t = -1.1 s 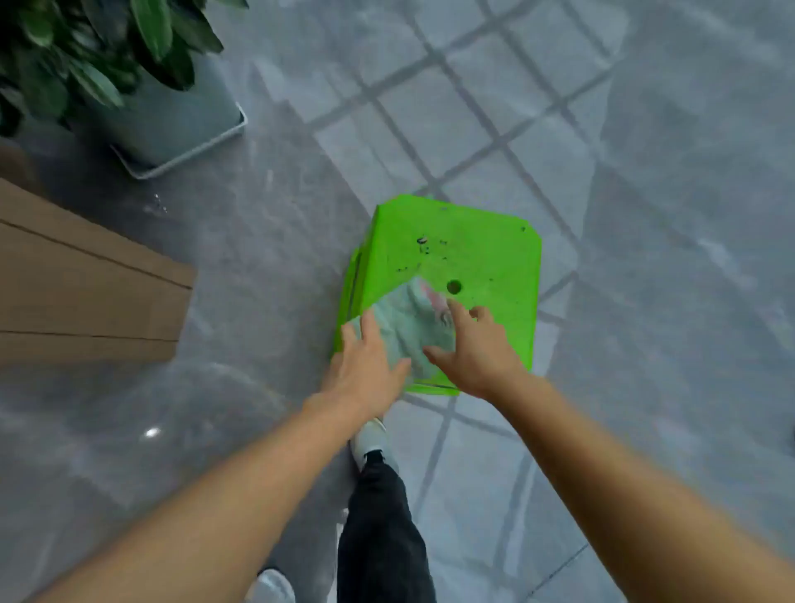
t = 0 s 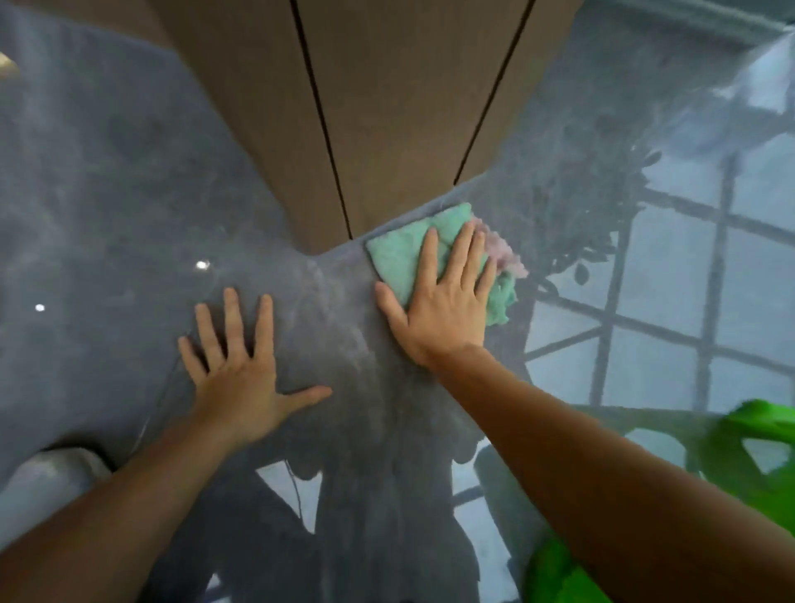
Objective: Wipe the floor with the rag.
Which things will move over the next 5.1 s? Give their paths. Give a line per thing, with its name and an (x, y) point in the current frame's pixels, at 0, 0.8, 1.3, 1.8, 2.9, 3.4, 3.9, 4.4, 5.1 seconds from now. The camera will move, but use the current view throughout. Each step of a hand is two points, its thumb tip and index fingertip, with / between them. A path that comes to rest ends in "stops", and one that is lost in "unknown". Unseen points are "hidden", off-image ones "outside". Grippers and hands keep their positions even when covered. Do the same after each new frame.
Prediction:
green and pink rag: (441, 264) (545, 191) (269, 308) (176, 129) (283, 329) (235, 276) (446, 231) (482, 213) hidden
left hand: (335, 387)/(263, 295) (328, 386)/(254, 287) (224, 378)/(178, 329) (170, 352)/(112, 323) stops
right hand: (383, 285)/(434, 236) (504, 202)/(557, 171) (240, 366)/(256, 288) (140, 156)/(176, 98) (268, 385)/(262, 317) (240, 317)/(219, 271) (395, 239)/(441, 212) (460, 243)/(475, 197) unknown

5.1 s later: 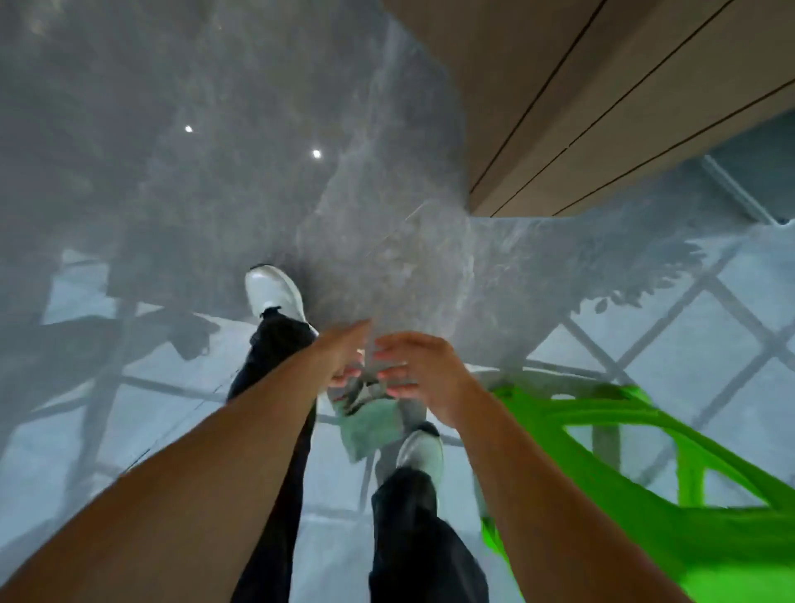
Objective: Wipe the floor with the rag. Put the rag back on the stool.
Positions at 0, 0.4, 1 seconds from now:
green and pink rag: (368, 418) (378, 428) (385, 466)
left hand: (378, 321)/(376, 342) (377, 449)/(350, 438) (411, 528)/(403, 518)
right hand: (391, 351)/(374, 352) (424, 476)/(418, 467) (408, 550)/(417, 525)

